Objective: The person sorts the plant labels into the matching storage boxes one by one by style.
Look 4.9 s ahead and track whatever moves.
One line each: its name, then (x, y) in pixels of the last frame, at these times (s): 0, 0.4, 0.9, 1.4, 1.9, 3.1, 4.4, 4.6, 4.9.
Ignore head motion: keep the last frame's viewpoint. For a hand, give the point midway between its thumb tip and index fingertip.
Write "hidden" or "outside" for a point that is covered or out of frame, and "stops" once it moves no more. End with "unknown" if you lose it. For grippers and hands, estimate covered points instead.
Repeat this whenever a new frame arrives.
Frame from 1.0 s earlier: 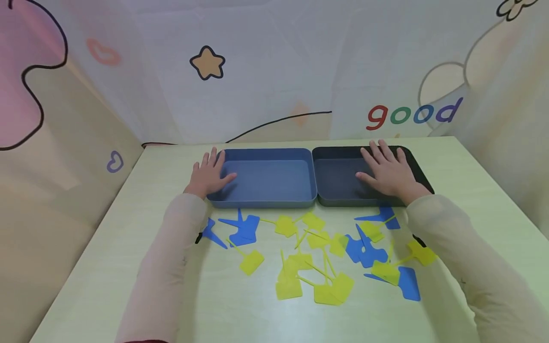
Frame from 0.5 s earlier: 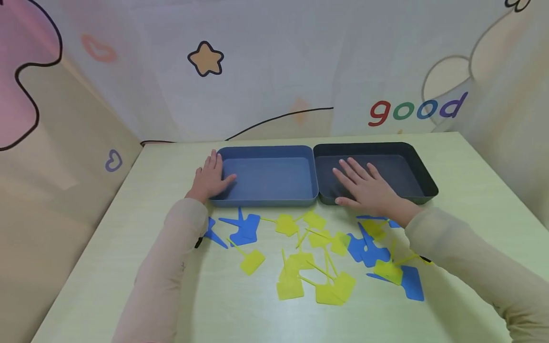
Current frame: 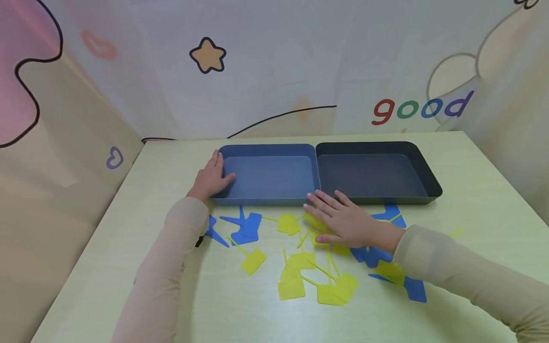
yellow T-shaped plant label: (341, 249) (341, 249) (341, 249) (341, 249) (340, 242) (345, 235) (363, 168) (366, 171) (367, 172)
right hand: (311, 219) (314, 235) (330, 231) (340, 235) (339, 238) (345, 221) (368, 168) (372, 171) (374, 172)

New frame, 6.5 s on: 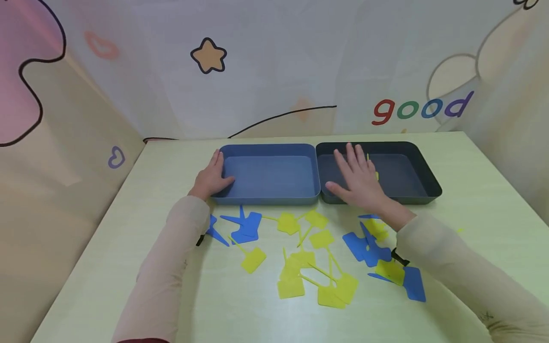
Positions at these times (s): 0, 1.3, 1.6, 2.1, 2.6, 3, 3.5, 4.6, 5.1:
yellow T-shaped plant label: (317, 219) hidden (313, 220) (315, 219) (315, 218) (313, 219) (319, 215) (379, 164) (381, 171)
right hand: (331, 168) (304, 222) (313, 219) (316, 215) (315, 215) (316, 218) (323, 210) (378, 167) (386, 172)

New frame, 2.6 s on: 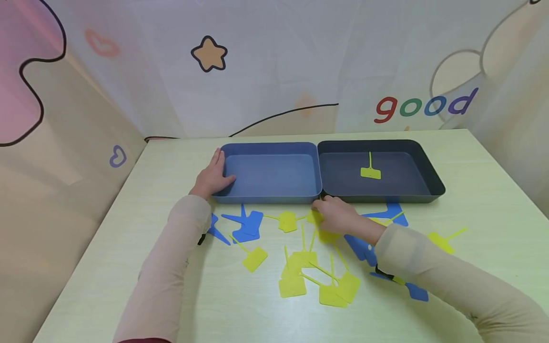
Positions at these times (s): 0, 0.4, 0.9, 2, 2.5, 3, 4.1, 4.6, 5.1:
yellow T-shaped plant label: (317, 217) (315, 218) (320, 214) (382, 162) (383, 169) (384, 173) stops
right hand: (317, 214) (317, 217) (325, 209) (381, 166) (389, 171) (391, 173) (315, 181) (286, 223) (286, 222)

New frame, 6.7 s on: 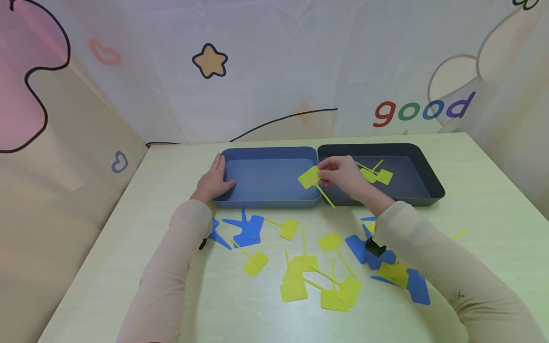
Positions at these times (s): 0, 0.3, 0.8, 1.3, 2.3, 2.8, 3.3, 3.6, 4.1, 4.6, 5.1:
yellow T-shaped plant label: (310, 177) (326, 160) (356, 161) (360, 169) (358, 174) stops
right hand: (317, 172) (334, 158) (361, 161) (365, 169) (376, 158) (328, 158) (284, 243) (287, 274) (292, 278) (296, 272) (303, 275)

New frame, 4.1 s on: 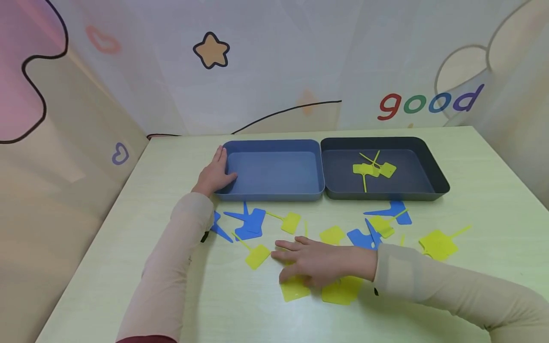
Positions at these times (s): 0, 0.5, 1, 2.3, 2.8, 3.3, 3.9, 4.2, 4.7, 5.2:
yellow T-shaped plant label: (295, 291) (294, 282) (295, 284) (340, 156) (378, 155) (386, 163) stops
right hand: (294, 272) (298, 266) (305, 270) (346, 163) (382, 159) (390, 166) (389, 157) (361, 152) (300, 213) (301, 252)

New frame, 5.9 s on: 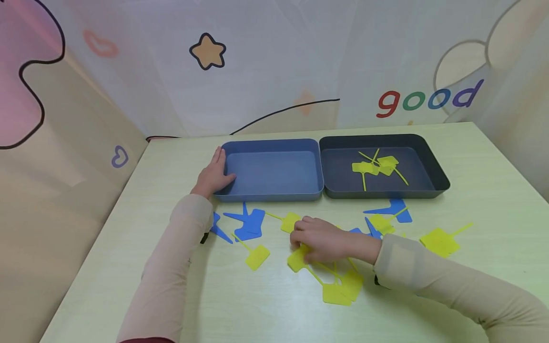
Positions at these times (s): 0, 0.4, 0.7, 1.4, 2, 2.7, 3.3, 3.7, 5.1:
yellow T-shaped plant label: (298, 260) (304, 254) (310, 224) (359, 154) (372, 166) (380, 171) stops
right hand: (303, 249) (309, 240) (314, 214) (364, 156) (378, 165) (385, 169) (359, 153) (310, 226) (312, 238)

